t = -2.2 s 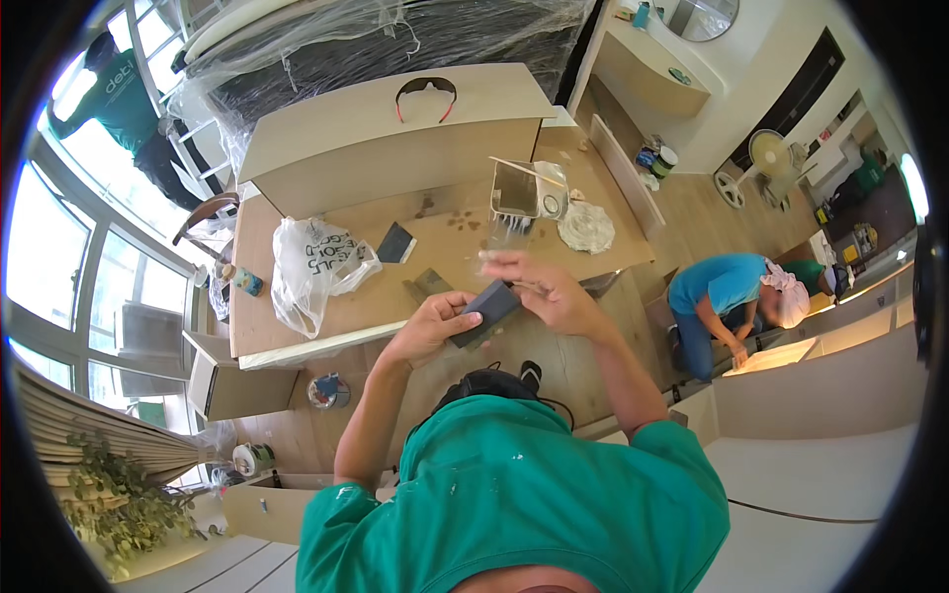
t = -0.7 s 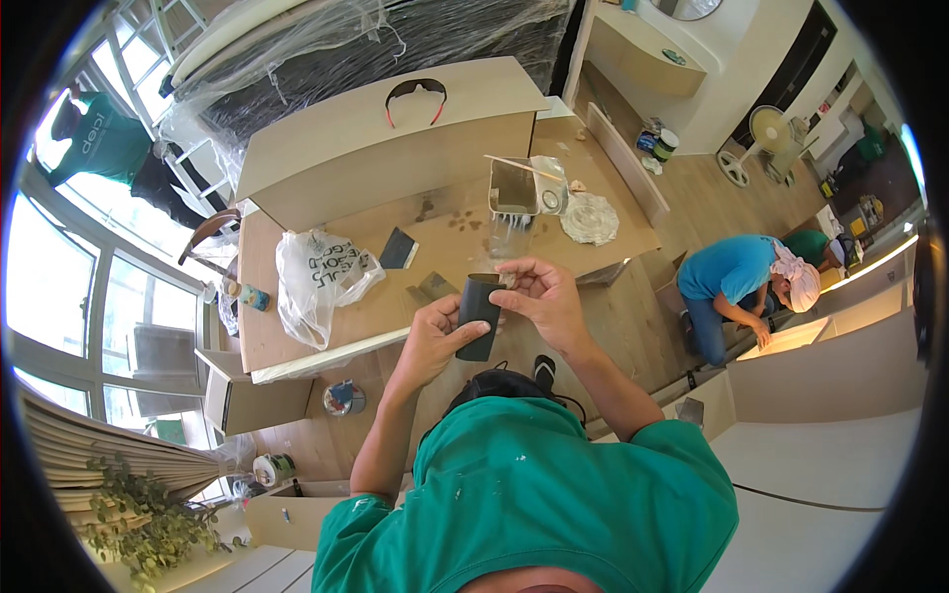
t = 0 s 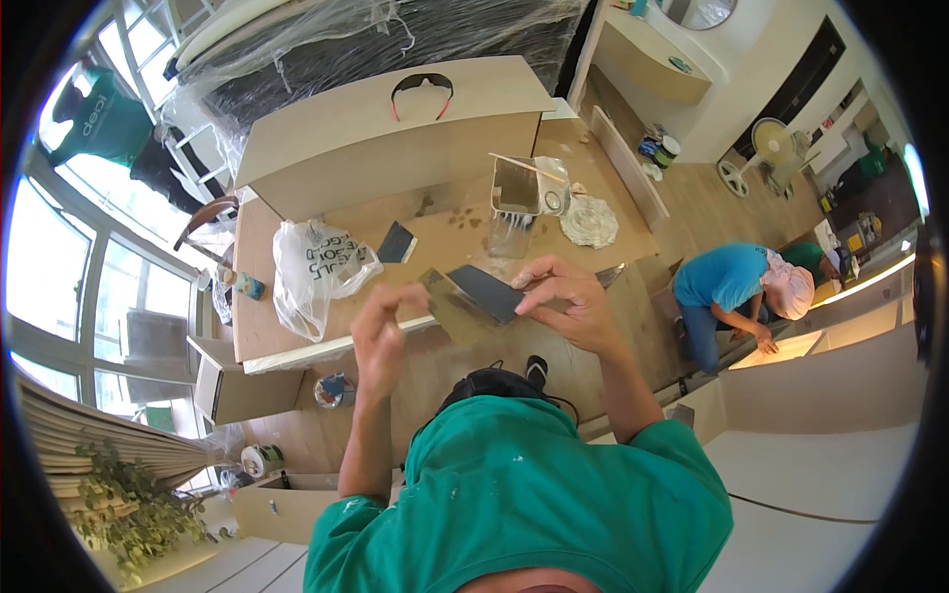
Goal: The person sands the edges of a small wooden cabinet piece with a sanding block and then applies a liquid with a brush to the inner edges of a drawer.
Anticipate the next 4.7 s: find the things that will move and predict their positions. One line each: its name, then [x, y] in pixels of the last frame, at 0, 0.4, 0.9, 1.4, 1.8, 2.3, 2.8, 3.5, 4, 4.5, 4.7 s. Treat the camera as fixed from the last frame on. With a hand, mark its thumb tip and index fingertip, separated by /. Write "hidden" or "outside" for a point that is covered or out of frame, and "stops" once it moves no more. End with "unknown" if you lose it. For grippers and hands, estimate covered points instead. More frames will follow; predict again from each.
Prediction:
dark gray folded sandpaper: [483, 294] [481, 320] [492, 304] [496, 312] [498, 314] [501, 315] [501, 309] [502, 316] [491, 302] [497, 314] [486, 306]
left hand: [392, 330]/[416, 286] [462, 307]/[467, 299] [469, 290]/[479, 295] [475, 304]/[481, 304] [476, 309]/[483, 308] [481, 308]/[488, 304] [480, 300]/[486, 302] [485, 307]/[479, 316] [471, 301]/[466, 300] [494, 332]/[490, 307] [491, 323]/[482, 308]
right hand: [522, 312]/[519, 308] [529, 322]/[520, 314] [518, 288]/[511, 293] [516, 297]/[507, 296] [519, 293]/[509, 291] [518, 290]/[514, 291] [516, 283]/[510, 285] [514, 296]/[506, 291] [517, 295]/[507, 277] [514, 291]/[496, 268] [517, 285]/[504, 257]

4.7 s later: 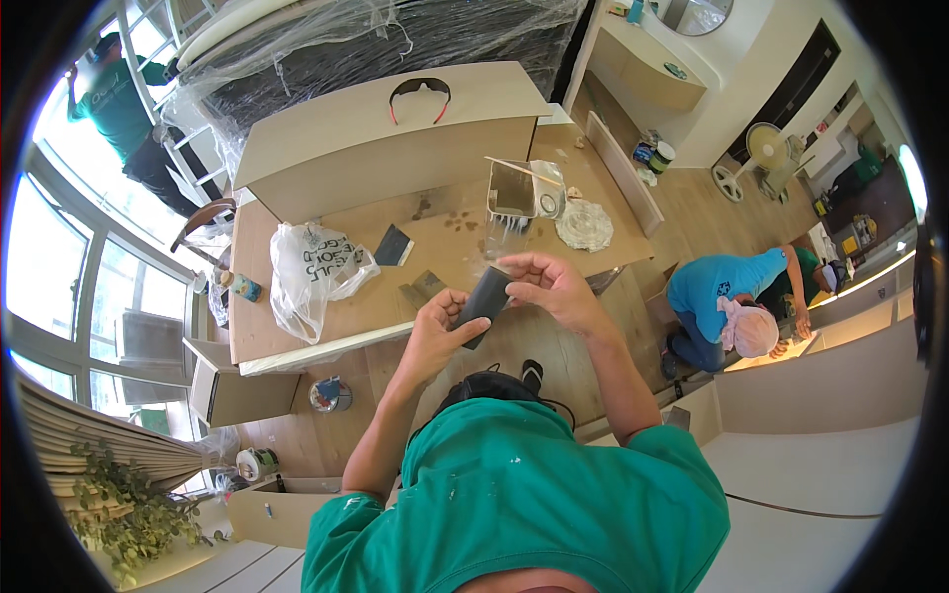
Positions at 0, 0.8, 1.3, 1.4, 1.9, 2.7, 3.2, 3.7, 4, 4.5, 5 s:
dark gray folded sandpaper: [482, 305] [482, 314] [491, 302] [502, 292] [503, 291] [499, 319] [468, 303] [427, 301] [421, 305] [474, 321] [506, 331]
left hand: [486, 322]/[478, 308] [486, 320]/[498, 311] [479, 321]/[492, 302] [473, 327]/[483, 305] [470, 321]/[477, 313] [500, 319]/[499, 339] [462, 309]/[478, 326] [420, 278]/[427, 283] [418, 276]/[428, 280] [409, 294]/[413, 279] [434, 293]/[426, 280]
right hand: [512, 284]/[499, 258] [517, 295]/[509, 269] [509, 257]/[500, 254] [522, 249]/[514, 246] [520, 259]/[515, 250] [510, 299]/[504, 299] [474, 295]/[461, 297] [433, 289]/[429, 297] [428, 295]/[414, 293] [480, 321]/[477, 308] [509, 336]/[509, 319]

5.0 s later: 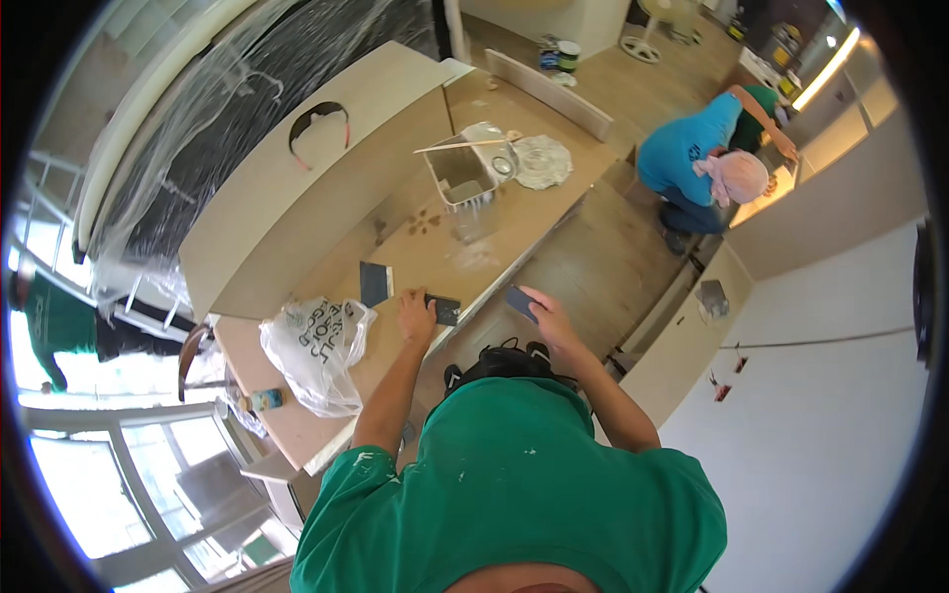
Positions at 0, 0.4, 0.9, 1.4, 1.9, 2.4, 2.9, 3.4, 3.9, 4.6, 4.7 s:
dark gray folded sandpaper: [523, 302] [498, 279] hidden hidden hidden hidden [449, 288] [443, 304] [456, 288] hidden hidden
worn gray sandpaper with olive backing: [442, 310] [436, 302] [434, 305] [436, 304] [434, 306] [433, 307] [422, 301] [422, 301] [439, 300] stops
left hand: [436, 301]/[422, 293] [431, 312]/[426, 317] [442, 336]/[433, 317] [448, 359]/[440, 325] [451, 357]/[442, 323] [452, 355]/[443, 323] [442, 331]/[434, 313] [432, 306]/[438, 298] [445, 344]/[435, 321] [436, 352]/[438, 325] [436, 351]/[437, 324]
right hand: [529, 306]/[520, 290] [507, 289]/[499, 271] [453, 336]/[440, 307] [451, 338]/[443, 304] [437, 323]/[440, 290] [471, 346]/[448, 319] [452, 284]/[450, 262] [441, 287]/[442, 267] [466, 305]/[455, 282] [449, 333]/[441, 299] [452, 336]/[441, 304]

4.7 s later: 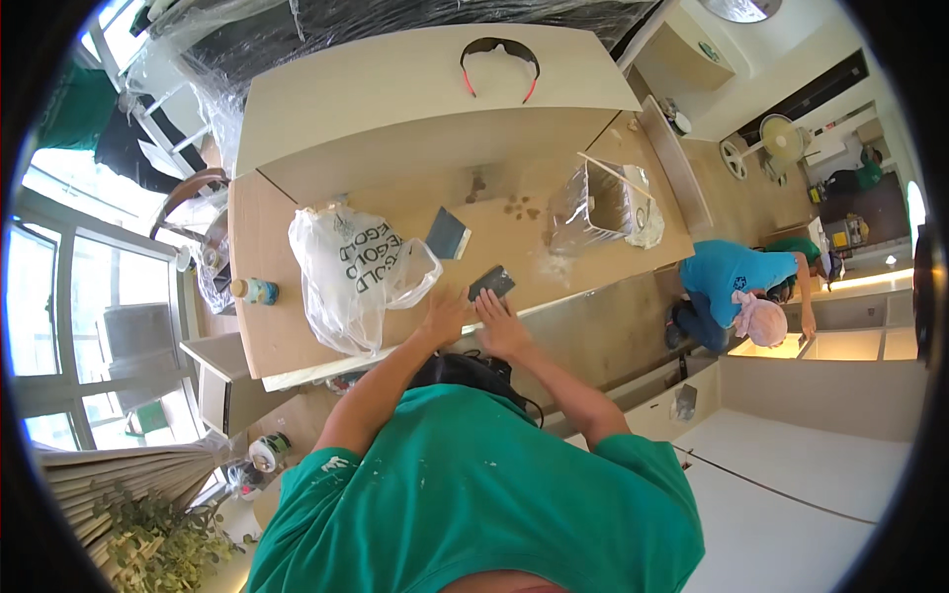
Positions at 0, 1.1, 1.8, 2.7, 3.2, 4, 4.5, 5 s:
left hand: [458, 328]/[472, 304] [447, 328]/[472, 304] [446, 330]/[472, 305] [494, 289]/[493, 272] [487, 296]/[487, 276] [460, 312]/[464, 281] [485, 291]/[477, 279] [476, 306]/[479, 306]
right hand: [483, 324]/[489, 288] [476, 316]/[494, 273] [472, 332]/[483, 288] [529, 310]/[523, 283] [515, 306]/[521, 289] [477, 346]/[468, 320] [515, 298]/[509, 291] [489, 342]/[478, 311]

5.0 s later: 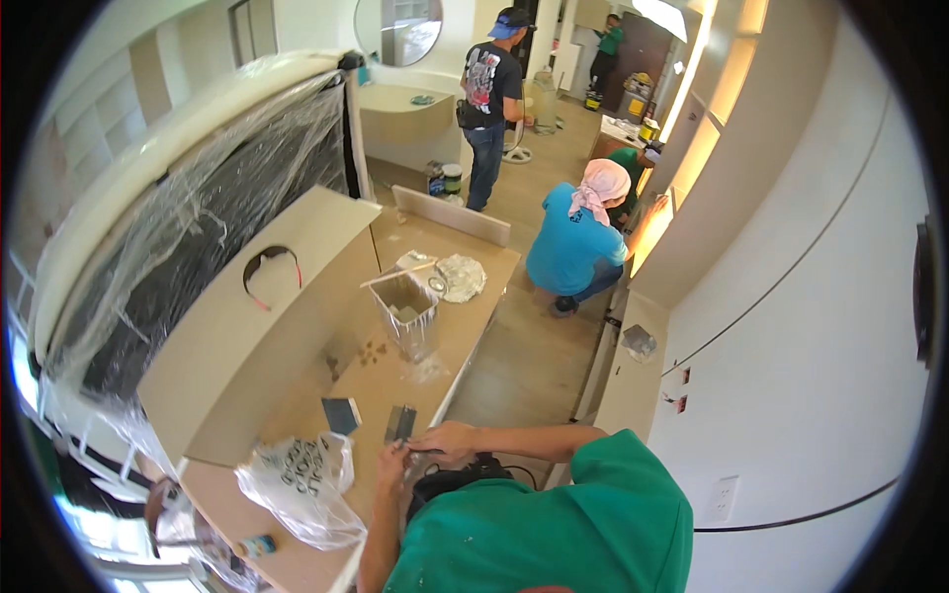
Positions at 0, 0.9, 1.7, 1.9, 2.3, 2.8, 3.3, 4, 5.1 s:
dark gray folded sandpaper: hidden hidden hidden hidden hidden [412, 393] [407, 405] [401, 411] hidden
left hand: [404, 444]/[407, 442] [397, 468]/[386, 443] [397, 468]/[376, 438] [397, 468]/[376, 439] [393, 468]/[376, 439] [395, 463]/[377, 436] [381, 423]/[379, 417] [389, 442]/[382, 429] [409, 472]/[399, 445]
right hand: [436, 458]/[406, 446] [419, 452]/[395, 436] [408, 434]/[391, 416] [407, 444]/[385, 428] [408, 439]/[387, 424] [419, 398]/[403, 381] [415, 395]/[409, 389] [413, 425]/[406, 406] [413, 448]/[396, 425]

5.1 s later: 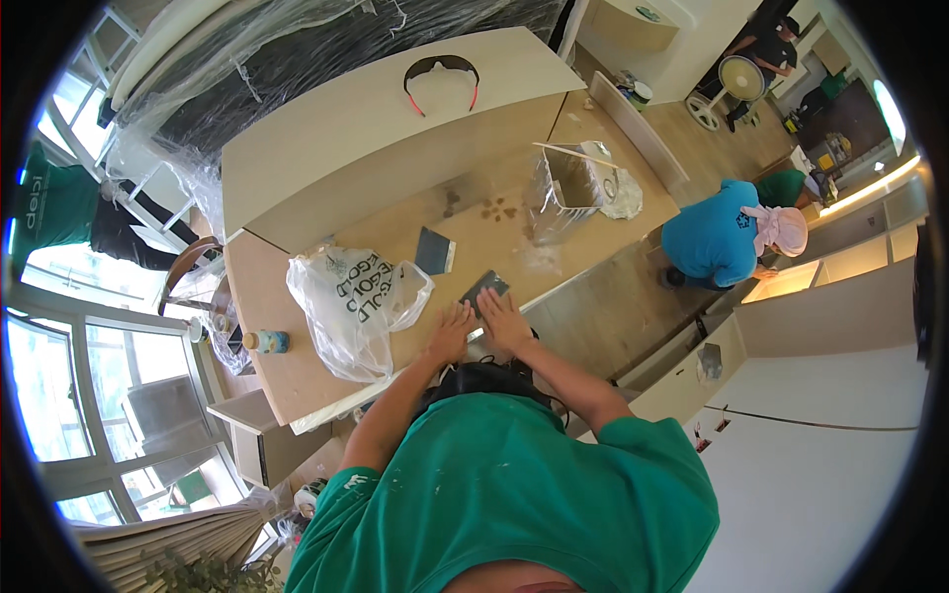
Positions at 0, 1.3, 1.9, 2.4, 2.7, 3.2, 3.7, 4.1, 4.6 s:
dark gray folded sandpaper: hidden hidden hidden hidden hidden [478, 296] [338, 475] [318, 497] [276, 494]
left hand: [462, 339]/[471, 309] [462, 338]/[475, 308] [463, 343]/[471, 308] [451, 342]/[465, 309] [444, 345]/[457, 312] [466, 334]/[456, 320] [338, 479]/[332, 474] [312, 504]/[315, 500] [273, 509]/[277, 505]
right hand: [483, 320]/[482, 290] [490, 315]/[481, 290] [488, 297]/[494, 268] [478, 335]/[474, 288] [488, 338]/[471, 311] [489, 299]/[472, 294] [334, 460]/[336, 470] [308, 479]/[319, 487] [266, 483]/[279, 490]

